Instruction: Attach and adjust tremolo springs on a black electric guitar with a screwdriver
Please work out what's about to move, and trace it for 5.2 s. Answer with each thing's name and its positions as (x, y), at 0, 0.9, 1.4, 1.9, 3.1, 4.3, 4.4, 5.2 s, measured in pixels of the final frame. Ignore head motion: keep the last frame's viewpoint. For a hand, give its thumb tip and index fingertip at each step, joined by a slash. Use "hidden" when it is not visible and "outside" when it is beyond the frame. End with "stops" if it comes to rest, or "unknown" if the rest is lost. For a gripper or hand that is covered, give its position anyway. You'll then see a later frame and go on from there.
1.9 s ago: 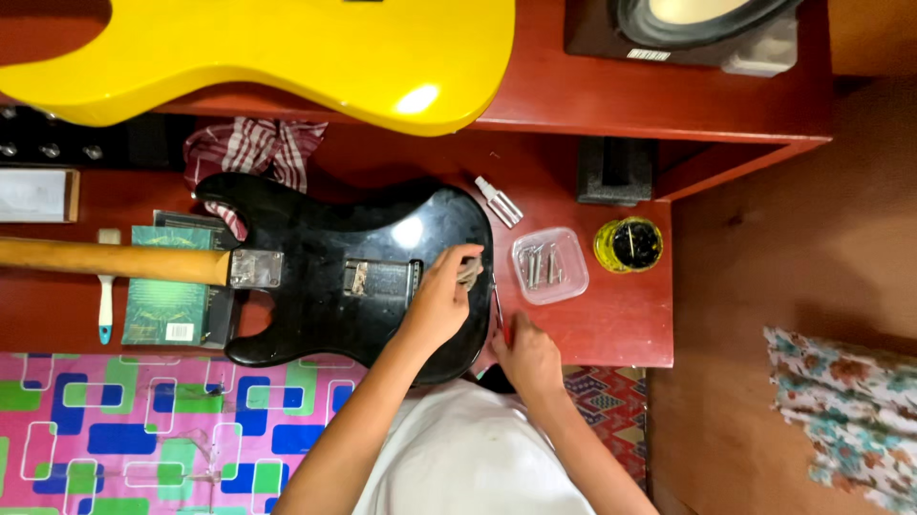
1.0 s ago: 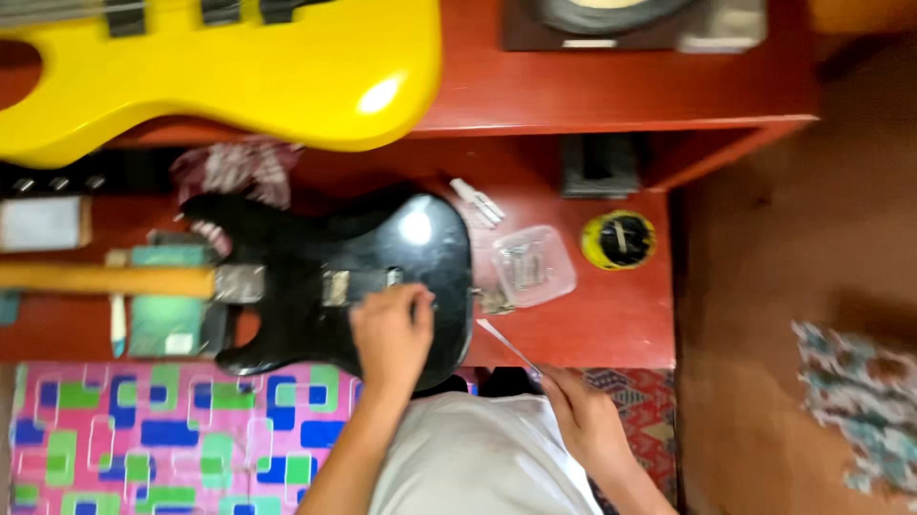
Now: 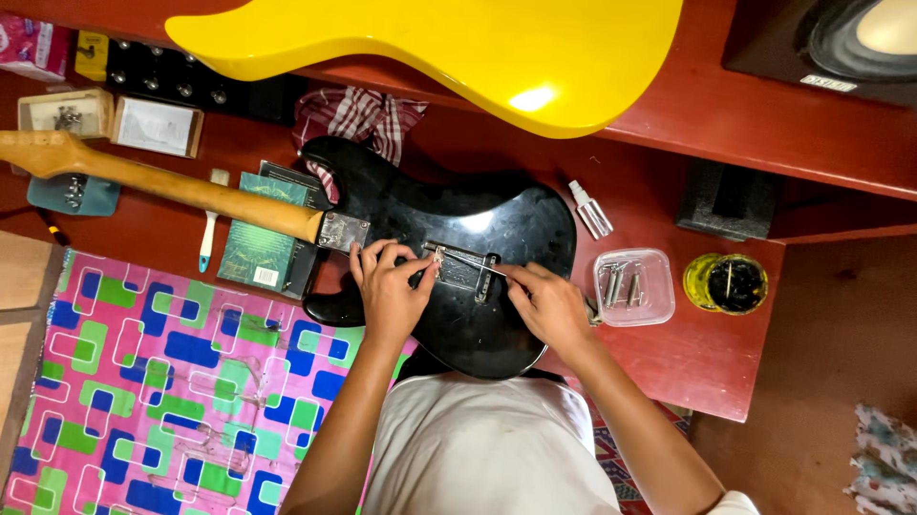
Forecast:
red-handled screwdriver: (490, 269) (488, 263) (491, 266) (500, 265) (504, 262) (534, 276) stops
left hand: (437, 268)/(432, 265) (435, 268)/(432, 263) (436, 266)/(431, 262) (436, 267)/(432, 263) (484, 276)/(488, 266) (531, 269)/(532, 270) (538, 277)/(536, 268) (530, 266)/(528, 270)
right hand: (512, 284)/(496, 272) (513, 278)/(496, 266) (512, 279)/(497, 267) (527, 273)/(514, 267) (521, 274)/(532, 270) (547, 288)/(549, 277) (546, 285)/(549, 274) (539, 282)/(538, 268)

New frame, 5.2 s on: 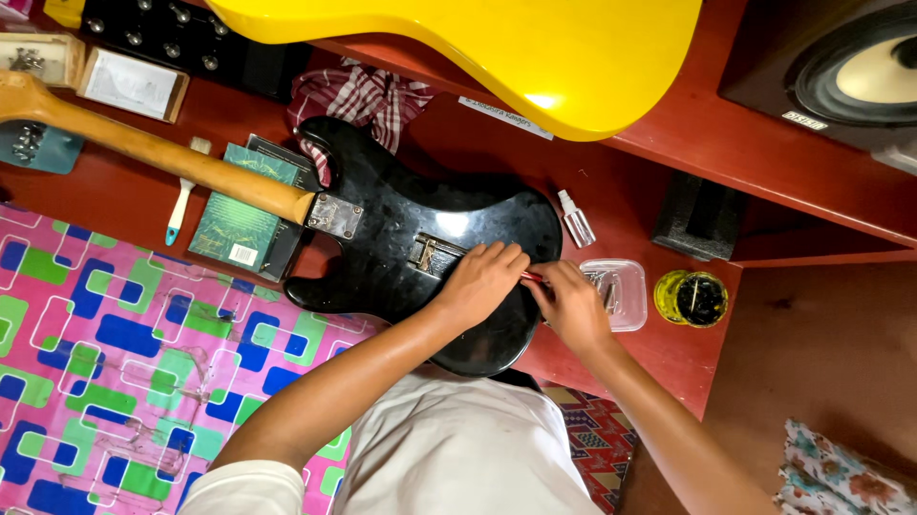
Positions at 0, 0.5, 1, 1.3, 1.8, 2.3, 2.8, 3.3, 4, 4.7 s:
red-handled screwdriver: (521, 275) (516, 288) (511, 292) (513, 292) (510, 296) (509, 294) (506, 297) (509, 300) (505, 303) (513, 279)
left hand: (517, 268)/(514, 271) (503, 287)/(511, 286) (504, 294)/(509, 287) (504, 292)/(509, 287) (502, 298)/(503, 292) (498, 300)/(505, 291) (501, 297)/(495, 296) (501, 298)/(499, 298) (500, 302)/(492, 303) (504, 277)/(504, 279)
right hand: (524, 284)/(525, 271) (522, 297)/(517, 285) (517, 304)/(512, 289) (517, 303)/(512, 290) (516, 306)/(512, 294) (515, 303)/(505, 291) (520, 305)/(509, 306) (511, 312)/(520, 276) (508, 314)/(512, 296) (518, 290)/(522, 274)

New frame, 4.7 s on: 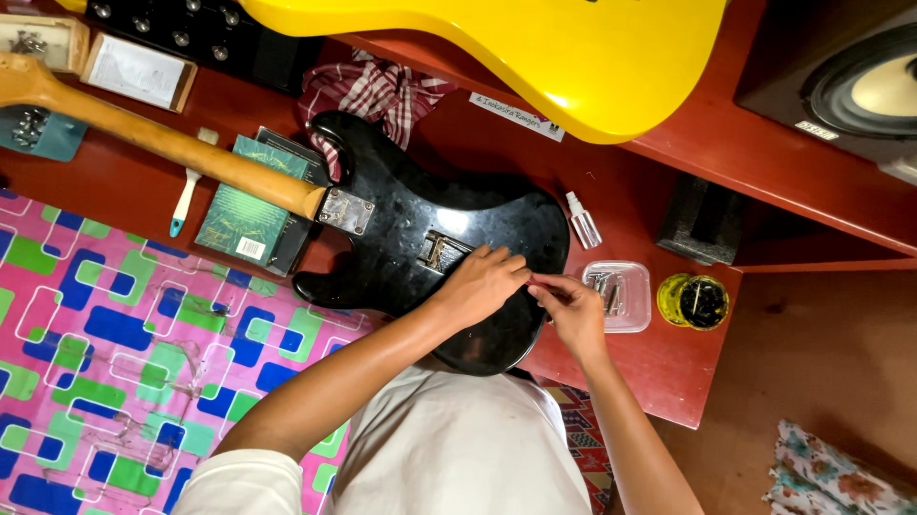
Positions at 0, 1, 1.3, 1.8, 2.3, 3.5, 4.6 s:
red-handled screwdriver: (527, 280) (531, 273) (531, 271) (531, 275) (534, 275) (432, 235) (529, 298)
left hand: (518, 278)/(518, 280) (516, 274)/(519, 272) (517, 273)/(521, 270) (529, 279)/(521, 276) (533, 280)/(521, 277) (432, 248)/(431, 246) (556, 302)/(561, 285)
right hand: (532, 291)/(536, 275) (539, 276)/(536, 263) (542, 275)/(540, 271) (537, 281)/(538, 271) (534, 287)/(541, 266) (602, 334)/(606, 324) (585, 310)/(587, 301)

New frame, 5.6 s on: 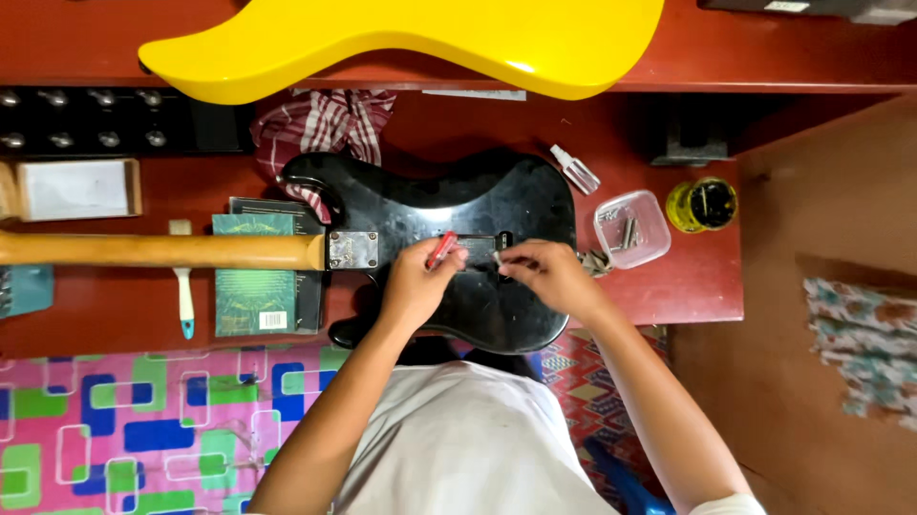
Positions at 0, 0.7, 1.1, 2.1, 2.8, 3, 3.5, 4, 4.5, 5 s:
red-handled screwdriver: (438, 253) (394, 274) (414, 276) (441, 265) (439, 267) (440, 265) (472, 266) (471, 267) (393, 265) (457, 268)
metal tremolo spring: (496, 259) (478, 263) stops
left hand: (467, 253)/(465, 253) (418, 265)/(421, 275) (432, 268)/(426, 275) (455, 265)/(447, 266) (454, 265)/(445, 268) (454, 263)/(445, 264) (480, 271)/(477, 266) (475, 272)/(476, 264) (409, 263)/(409, 261) (471, 267)/(470, 262)
right hand: (503, 272)/(496, 258) (492, 268)/(486, 261) (485, 268)/(477, 261) (489, 269)/(483, 264) (494, 270)/(480, 262) (507, 261)/(495, 252) (514, 258)/(511, 249) (501, 257)/(503, 255) (637, 228)/(639, 217) (623, 245)/(633, 234)

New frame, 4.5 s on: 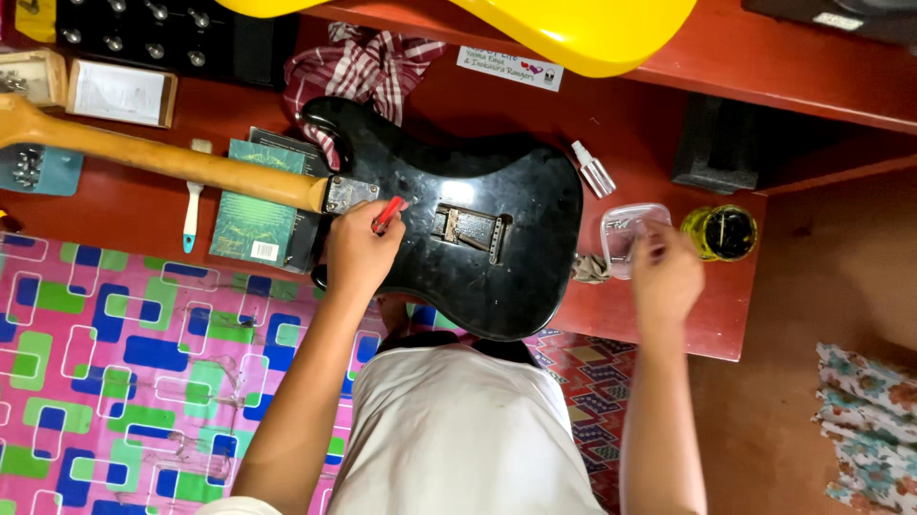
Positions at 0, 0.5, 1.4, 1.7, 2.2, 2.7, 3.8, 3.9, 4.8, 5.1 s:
red-handled screwdriver: (384, 217) (446, 234) (480, 249) (476, 222) (438, 195) (441, 214) (398, 227) stops
metal tremolo spring: (633, 247) (633, 247) (643, 253) (539, 234) (482, 214) (482, 220) (473, 232) stops
left hand: (400, 219)/(401, 218) (460, 236)/(460, 232) (500, 251)/(507, 244) (509, 219)/(510, 208) (471, 201)/(472, 187) (464, 215)/(458, 209) (419, 224)/(412, 227) stops
right hand: (641, 237)/(645, 227) (626, 256)/(639, 247) (630, 247)/(633, 244) (547, 252)/(540, 236) (495, 228)/(481, 218) (498, 236)/(490, 223) (487, 241)/(483, 232) (485, 242)/(480, 232) (531, 247)/(520, 237) (635, 240)/(635, 231)

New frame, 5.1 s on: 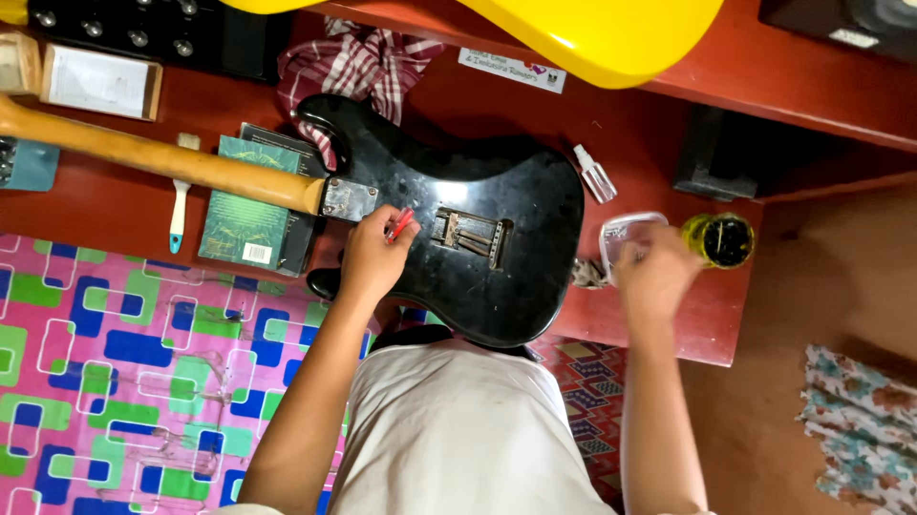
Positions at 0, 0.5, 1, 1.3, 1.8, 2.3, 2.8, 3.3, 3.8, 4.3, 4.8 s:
red-handled screwdriver: (397, 227) (429, 227) (396, 236) (412, 230) (438, 208) (438, 219) (416, 224) (435, 226) (440, 231) (446, 217) (456, 212)
metal tremolo spring: (629, 253) (629, 253) (575, 233) (535, 218) (472, 213) (475, 217) (469, 220) (469, 220) (474, 229) stops
left hand: (417, 226)/(410, 226) (446, 225)/(442, 224) (414, 232)/(414, 232) (433, 227)/(432, 223) (464, 208)/(457, 200) (457, 219)/(455, 214) (433, 225)/(432, 218) (448, 235)/(449, 224) (453, 239)/(454, 228) (457, 229)/(452, 224) (455, 224)/(447, 217)
right hand: (634, 246)/(634, 237) (652, 255)/(657, 259) (628, 245)/(632, 217) (532, 225)/(538, 197) (484, 222)/(481, 195) (487, 222)/(480, 222) stops

